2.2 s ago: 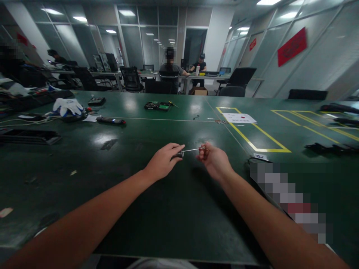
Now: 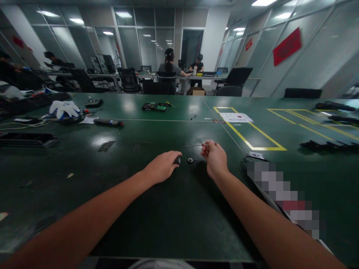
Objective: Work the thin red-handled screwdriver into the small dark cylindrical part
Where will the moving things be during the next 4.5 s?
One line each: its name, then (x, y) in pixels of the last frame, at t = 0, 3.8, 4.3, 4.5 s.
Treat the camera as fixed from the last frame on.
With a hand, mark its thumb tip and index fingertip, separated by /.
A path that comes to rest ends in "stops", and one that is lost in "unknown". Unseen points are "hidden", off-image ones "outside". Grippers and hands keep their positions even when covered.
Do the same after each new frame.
small dark cylindrical part: (177, 160) (60, 149) (61, 149) (65, 148)
left hand: (177, 165)/(183, 156) (57, 143)/(58, 140) (57, 143)/(59, 139) unknown

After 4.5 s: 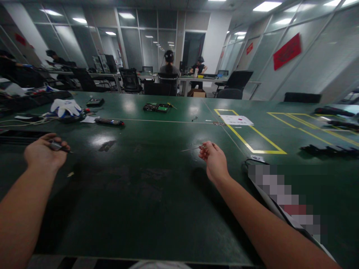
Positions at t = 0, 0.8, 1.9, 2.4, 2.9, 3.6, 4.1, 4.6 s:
thin red-handled screwdriver: (196, 148) (196, 148) (190, 151) (186, 152) (187, 152) (191, 152) (195, 151) (196, 150)
small dark cylindrical part: (66, 147) (85, 143) (166, 157) (165, 156) (167, 156) (172, 159) stops
small round silver-rimmed cap: hidden hidden (172, 155) (171, 156) (172, 155) (176, 159) (177, 159) (185, 165)
right hand: (206, 139)/(203, 144) (205, 139)/(202, 144) (197, 143)/(193, 146) (194, 146)/(188, 150) (196, 144)/(191, 147) (198, 142)/(195, 148) (204, 141)/(199, 146) (205, 140)/(201, 146)

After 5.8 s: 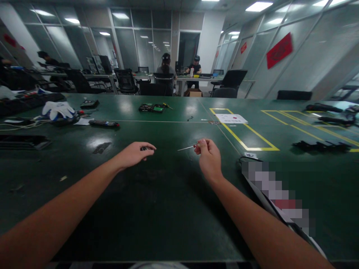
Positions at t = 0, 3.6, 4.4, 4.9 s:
thin red-handled screwdriver: (192, 146) (185, 155) (185, 154) (181, 153)
small dark cylindrical part: (146, 149) hidden hidden (98, 147)
right hand: (201, 139)/(197, 143) (192, 144)/(189, 150) (192, 144)/(189, 150) (187, 144)/(185, 149)

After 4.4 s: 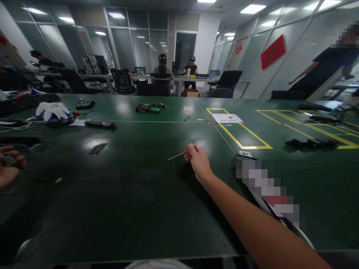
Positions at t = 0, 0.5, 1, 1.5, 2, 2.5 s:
small dark cylindrical part: hidden (95, 148) (159, 156) (158, 158) (157, 157) (160, 157)

